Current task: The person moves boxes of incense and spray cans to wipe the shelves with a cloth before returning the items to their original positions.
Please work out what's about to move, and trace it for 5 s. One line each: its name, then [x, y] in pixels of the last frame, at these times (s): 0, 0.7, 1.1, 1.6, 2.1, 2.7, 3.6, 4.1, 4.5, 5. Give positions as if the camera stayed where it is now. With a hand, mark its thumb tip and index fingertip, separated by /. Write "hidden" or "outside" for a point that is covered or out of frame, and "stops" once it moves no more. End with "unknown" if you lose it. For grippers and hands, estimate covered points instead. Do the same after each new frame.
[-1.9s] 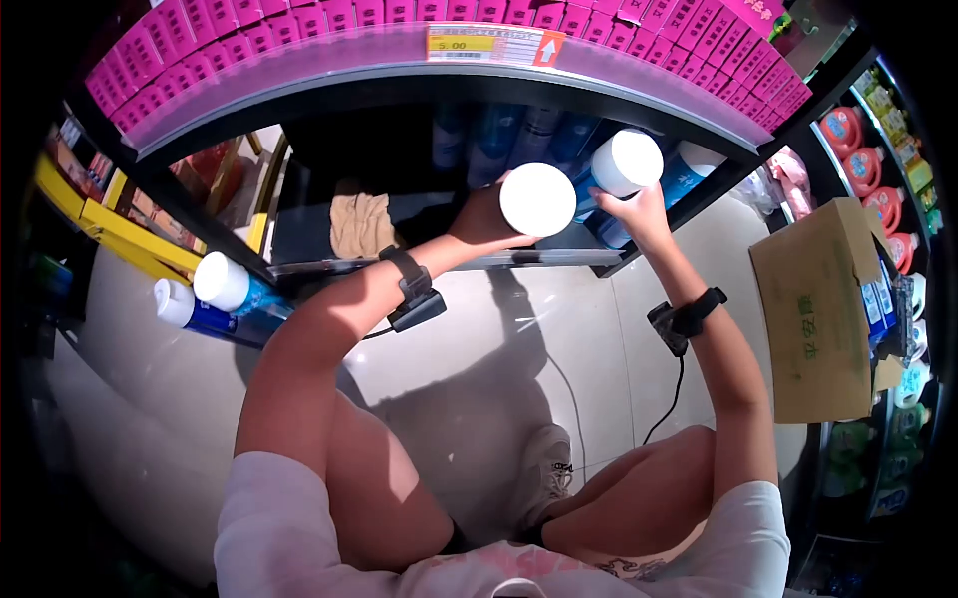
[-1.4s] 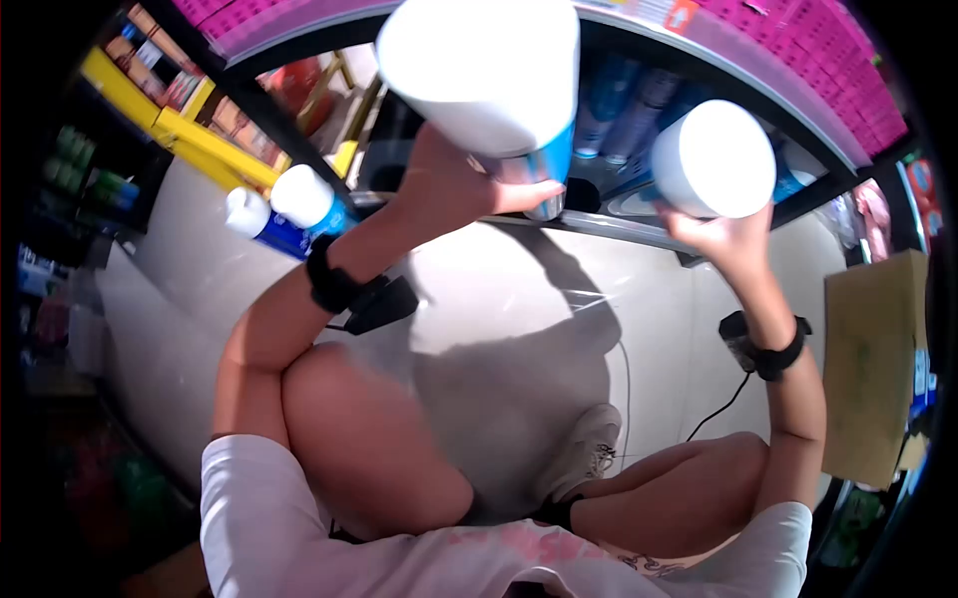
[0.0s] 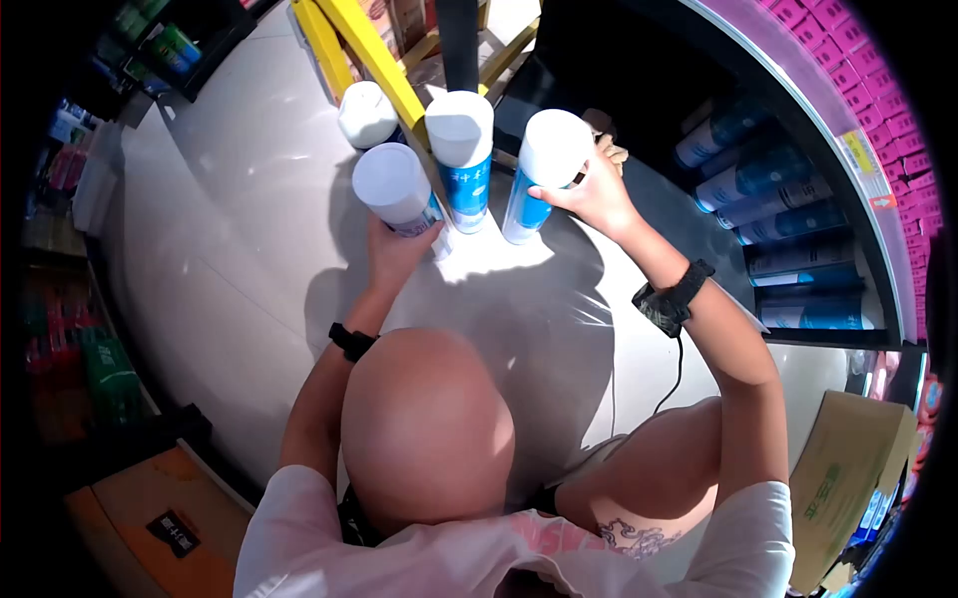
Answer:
blue spray can with white cap: hidden [745, 186] [745, 186] [745, 189] [757, 185] [743, 203] [437, 269] [360, 272] [362, 260] [370, 258]
blue spray can with white cap: hidden [770, 205] [770, 205] [777, 215] [787, 223] [782, 232] [632, 228] [490, 220] [476, 217] [476, 223]
left hand: [443, 223]/[408, 189] [426, 270]/[408, 231] [755, 223]/[767, 168] [798, 178]/[790, 134] [790, 197]/[786, 148] [762, 253]/[766, 203] [492, 307]/[463, 251] [395, 277]/[367, 256] [396, 263]/[362, 243] [407, 259]/[343, 244]
right hand: [534, 188]/[552, 130] [759, 204]/[772, 198] [794, 216]/[812, 215] [810, 189]/[826, 177] [814, 206]/[836, 201] [774, 257]/[801, 226] [636, 279]/[650, 200] [483, 256]/[496, 186] [465, 246]/[480, 184] [486, 266]/[507, 196]

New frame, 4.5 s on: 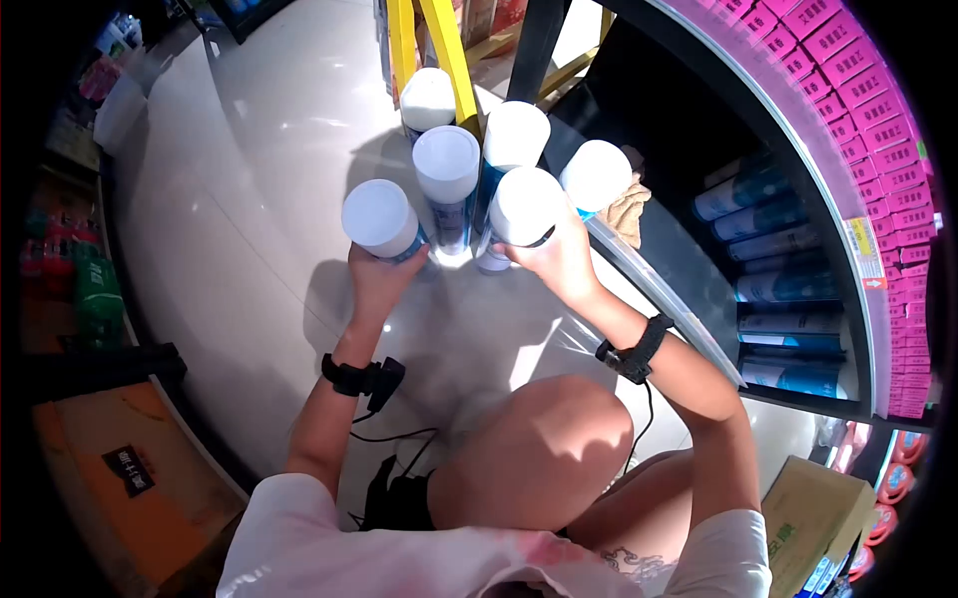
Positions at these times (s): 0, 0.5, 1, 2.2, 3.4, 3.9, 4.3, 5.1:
blue spray can with white cap: [392, 233] [401, 234] [433, 240] stops
blue spray can with white cap: hidden hidden hidden hidden [718, 287] [610, 296] [492, 308] [472, 273]
blue spray can with white cap: hidden hidden hidden hidden [769, 296] [673, 282] [585, 261] [565, 245]
left hand: [427, 244]/[397, 217] [436, 244]/[375, 214] [620, 304]/[636, 285] [790, 211]/[785, 174] [712, 320]/[730, 260] [600, 327]/[608, 254] [520, 332]/[499, 280] [509, 287]/[465, 253]
right hand: [502, 243]/[529, 189] [515, 266]/[550, 206] [740, 253]/[767, 238] [794, 243]/[802, 231] [754, 329]/[793, 284] [670, 329]/[691, 254] [577, 292]/[593, 229] [557, 273]/[584, 220]

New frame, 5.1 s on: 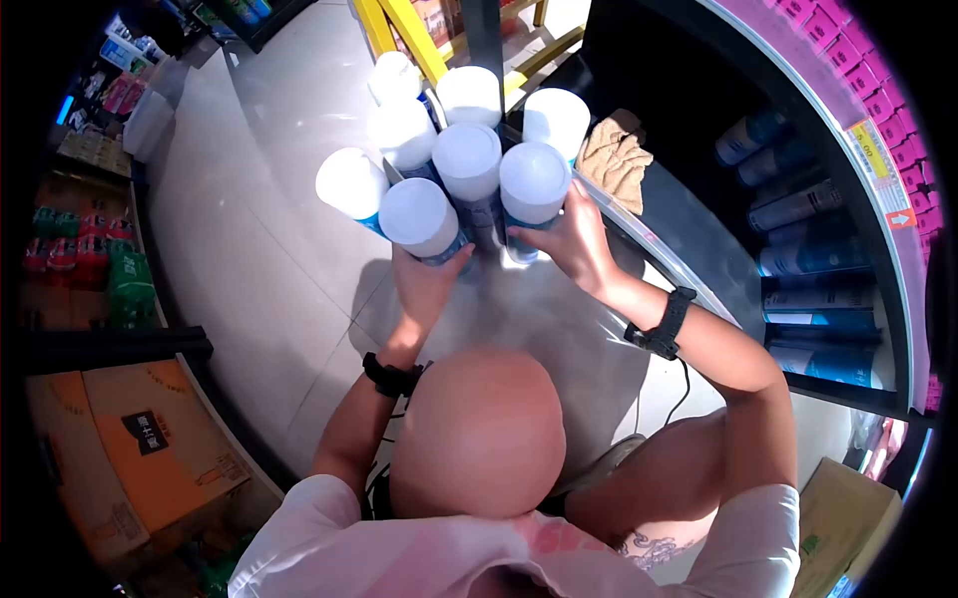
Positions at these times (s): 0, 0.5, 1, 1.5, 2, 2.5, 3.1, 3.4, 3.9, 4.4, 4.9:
blue spray can with white cap: [428, 232] [685, 356] stops
blue spray can with white cap: [531, 202] [770, 319] stops
blue spray can with white cap: hidden hidden hidden hidden [831, 283] [807, 289] [871, 378] hidden hidden [394, 471] [366, 347]
blue spray can with white cap: hidden hidden hidden [827, 332] [845, 337] [839, 330] [855, 350] [776, 329] hidden [478, 452] [467, 313]
left hand: [472, 246]/[430, 216] [441, 279]/[389, 257] [793, 315]/[817, 268] [866, 291]/[871, 244] [854, 274]/[854, 237] [805, 320]/[812, 275] [857, 403]/[892, 317] [726, 527]/[635, 92] unknown
right hand: [515, 227]/[542, 172] [562, 248]/[602, 184] [819, 301]/[852, 282] [859, 315]/[879, 317] [857, 327]/[887, 340] [829, 333]/[862, 322] [855, 369]/[895, 304] [807, 389]/[827, 249] unknown

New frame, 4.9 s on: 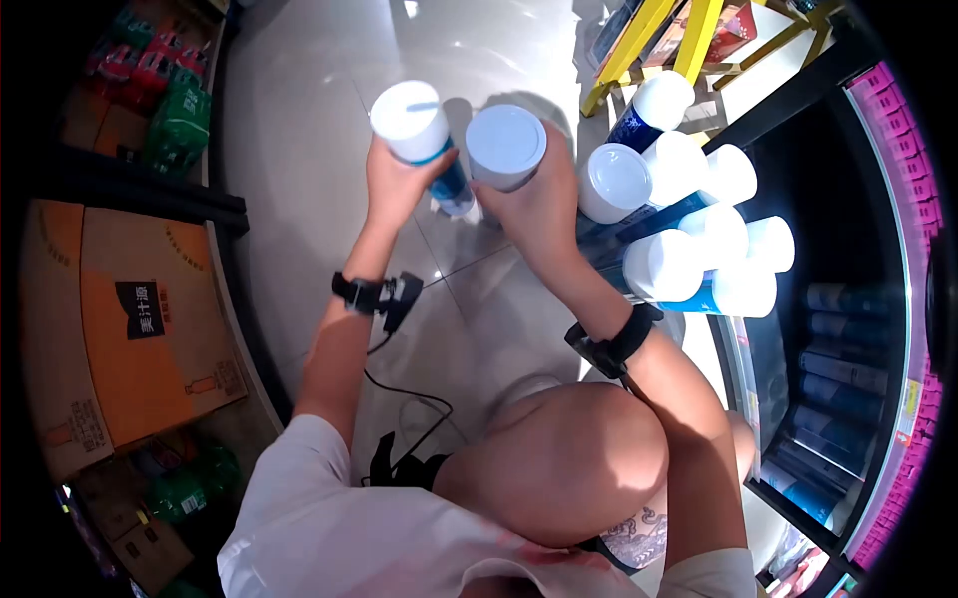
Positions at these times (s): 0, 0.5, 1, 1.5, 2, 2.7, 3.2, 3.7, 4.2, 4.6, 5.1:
blue spray can with white cap: [428, 149] [533, 84] [552, 94] [582, 126] stops
blue spray can with white cap: [501, 157] [507, 161] [523, 176] [559, 221] stops
left hand: [456, 152]/[420, 118] [554, 112]/[538, 75] [568, 115]/[552, 69] [437, 49]/[416, 11] [810, 435]/[816, 425] [835, 356]/[843, 334] [866, 332]/[879, 304] [847, 317]/[846, 275] [855, 306]/[862, 285] [864, 317]/[869, 276] [874, 325]/[882, 269]
right hand: [476, 176]/[524, 122] [492, 194]/[550, 132] [506, 204]/[574, 145] [681, 388]/[668, 364] [841, 367]/[858, 350] [865, 370]/[885, 373] [861, 379]/[880, 384] [878, 330]/[893, 330] [892, 310]/[916, 306] [896, 293]/[917, 296] [879, 317]/[906, 308]

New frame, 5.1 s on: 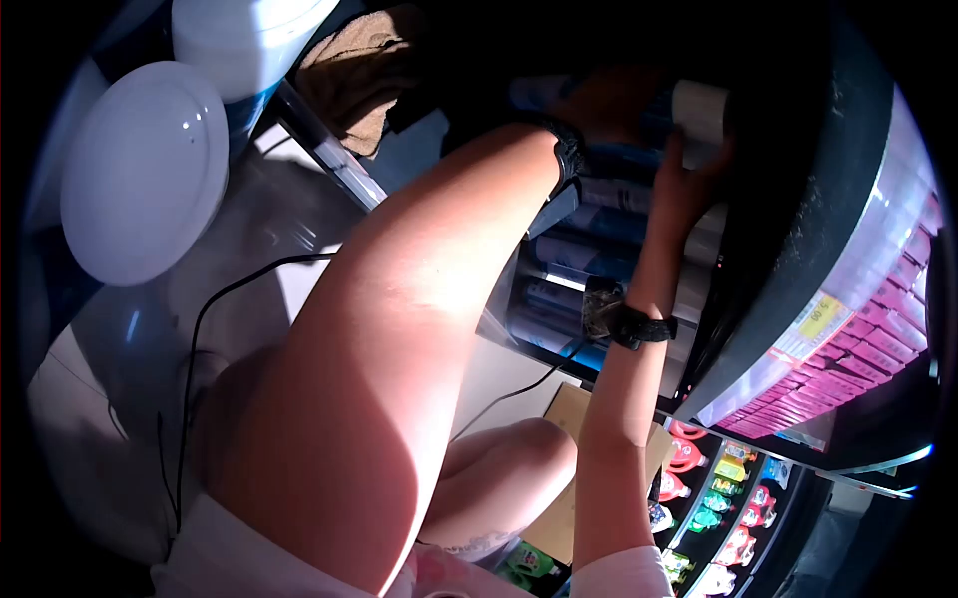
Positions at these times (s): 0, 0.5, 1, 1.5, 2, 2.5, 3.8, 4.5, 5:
blue spray can with white cap: [636, 108] [634, 119] [617, 153] [633, 273] [772, 548] hidden hidden [59, 426] [59, 426]
blue spray can with white cap: [647, 154] [631, 176] [617, 219] [605, 287] [644, 397] [537, 358] [214, 373] stops
left hand: [655, 136]/[673, 60] [630, 156]/[652, 83] [593, 173]/[632, 118] [576, 280]/[630, 215] [676, 537]/[781, 463] unknown
right hand: [670, 125]/[729, 124] [639, 168]/[722, 187] [630, 194]/[661, 206] [595, 309]/[631, 277] [616, 452]/[697, 398] [549, 442]/[602, 346] [225, 421]/[196, 320] [266, 366]/[258, 289] [512, 267]/[515, 253]

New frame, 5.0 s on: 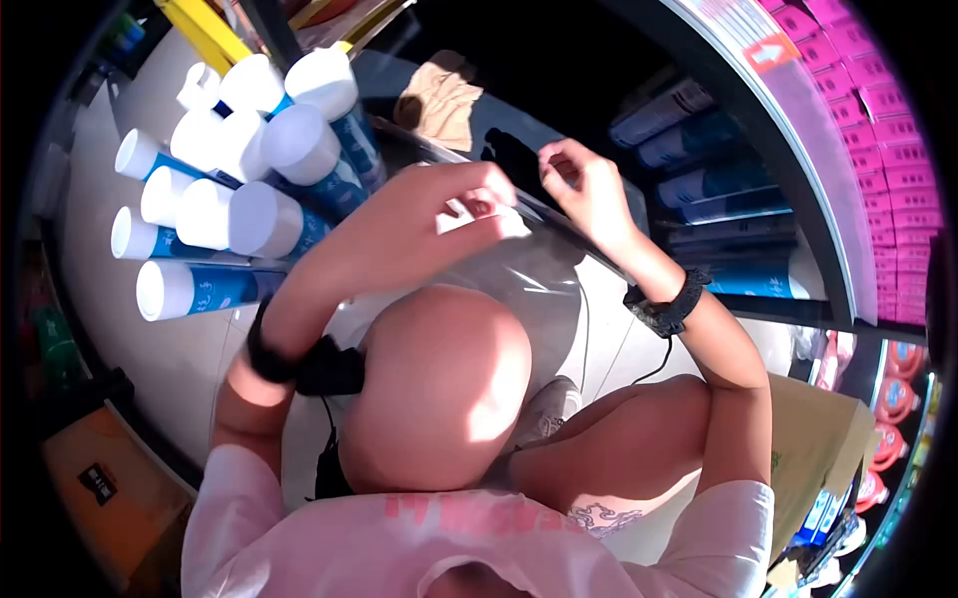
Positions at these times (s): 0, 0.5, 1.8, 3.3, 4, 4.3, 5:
blue spray can with white cap: [662, 112] [673, 125] [659, 135] [253, 295] [245, 298] [250, 310] [225, 376]
left hand: [499, 220]/[497, 207] [662, 147]/[656, 116] [661, 148]/[662, 117] [280, 329]/[259, 277] [279, 319]/[254, 286] [282, 320]/[261, 298] [510, 401]/[506, 373]
right hand: [549, 166]/[551, 155] [664, 140]/[699, 142] [643, 152]/[672, 121] [278, 330]/[274, 260] [286, 316]/[282, 270] [414, 324]/[399, 304] [748, 427]/[768, 402]

